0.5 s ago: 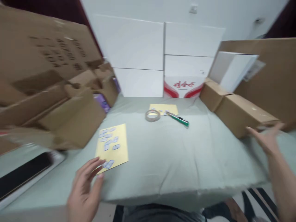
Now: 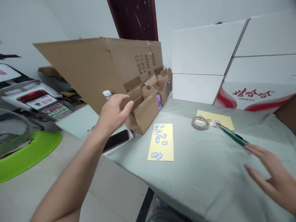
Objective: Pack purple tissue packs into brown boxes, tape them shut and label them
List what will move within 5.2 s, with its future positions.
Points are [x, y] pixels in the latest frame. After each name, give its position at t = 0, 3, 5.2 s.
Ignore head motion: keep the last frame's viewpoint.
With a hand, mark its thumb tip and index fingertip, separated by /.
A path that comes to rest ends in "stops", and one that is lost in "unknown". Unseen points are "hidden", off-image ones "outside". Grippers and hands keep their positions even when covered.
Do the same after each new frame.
purple tissue pack: hidden [230, 101] [213, 145]
left hand: [133, 103]/[131, 100] [226, 114]/[207, 75] [174, 146]/[171, 142]

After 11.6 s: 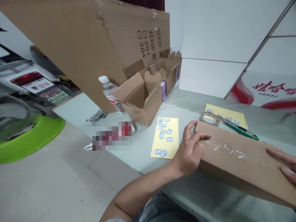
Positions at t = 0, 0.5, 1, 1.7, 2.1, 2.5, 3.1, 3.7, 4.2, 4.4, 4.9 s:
brown cardboard box: [243, 162] [240, 160] [238, 158] [244, 155] [248, 155] [250, 162] [245, 157] [258, 162] [251, 161] [245, 159] [247, 161]
clear tape roll: [210, 119] [210, 119] [210, 119] [223, 112] [264, 125] [283, 158] [261, 161] [278, 158] [280, 154] [275, 152] [277, 155]
left hand: [202, 146]/[211, 138] [199, 143]/[210, 138] [197, 144]/[210, 139] [201, 147]/[216, 139] [215, 144]/[223, 147] [225, 146]/[234, 151] [237, 144]/[233, 153] [244, 147]/[237, 151] [239, 137]/[231, 155] [239, 138]/[229, 153] [224, 136]/[216, 143]

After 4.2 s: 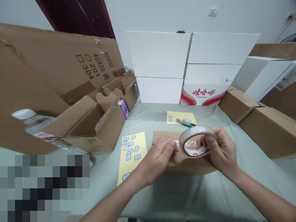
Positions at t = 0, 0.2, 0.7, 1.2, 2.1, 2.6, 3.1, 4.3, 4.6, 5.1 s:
brown cardboard box: [185, 154] [183, 154] [185, 155] [183, 157] [184, 154] [186, 156] [184, 163] [182, 153] [184, 148] [192, 144]
clear tape roll: [198, 142] [195, 142] [195, 143] [184, 142] [193, 144] [187, 147] [181, 149] [204, 144] [210, 140] [210, 148]
left hand: [175, 140]/[176, 154] [176, 139]/[175, 153] [169, 141]/[165, 149] [163, 137]/[161, 144] [168, 140]/[169, 145] [169, 143]/[169, 142] [169, 152]/[169, 144] [180, 167]/[190, 147] [193, 156]/[188, 133] [193, 144]/[198, 135]
right hand: [206, 136]/[204, 138] [202, 139]/[201, 136] [200, 140]/[195, 135] [192, 146]/[192, 149] [205, 145]/[194, 131] unknown

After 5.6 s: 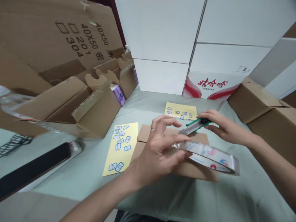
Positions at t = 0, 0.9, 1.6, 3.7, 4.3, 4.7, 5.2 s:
clear tape roll: [208, 157] [201, 152] [163, 115] [191, 123] stops
green utility knife: [195, 126] [188, 123] [207, 122] [200, 125] stops
yellow label sheet: [121, 147] [121, 147] [121, 147] [121, 147] [121, 147] [108, 164] [113, 160]
small blue-edged label sticker: hidden hidden hidden [127, 149] [127, 149] [120, 157] [115, 180]
left hand: [189, 149]/[191, 142] [184, 146]/[188, 147] [148, 108]/[153, 115] [98, 160]/[99, 146] [111, 151]/[119, 148] [84, 177]/[98, 170] [93, 161]/[104, 160]
right hand: [207, 126]/[197, 119] [199, 116]/[180, 123] [212, 127]/[211, 126] unknown

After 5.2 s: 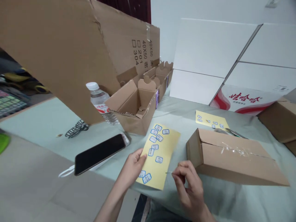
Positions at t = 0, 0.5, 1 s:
brown cardboard box: [231, 157] [231, 157] [219, 154]
yellow label sheet: [157, 155] [154, 147] [154, 147]
small blue-edged label sticker: [170, 173] [251, 200] [260, 185]
left hand: [152, 152]/[153, 153] [192, 133]/[193, 125] [208, 187]/[217, 169]
right hand: [176, 171]/[173, 177] [251, 200]/[251, 203] [271, 186]/[266, 187]

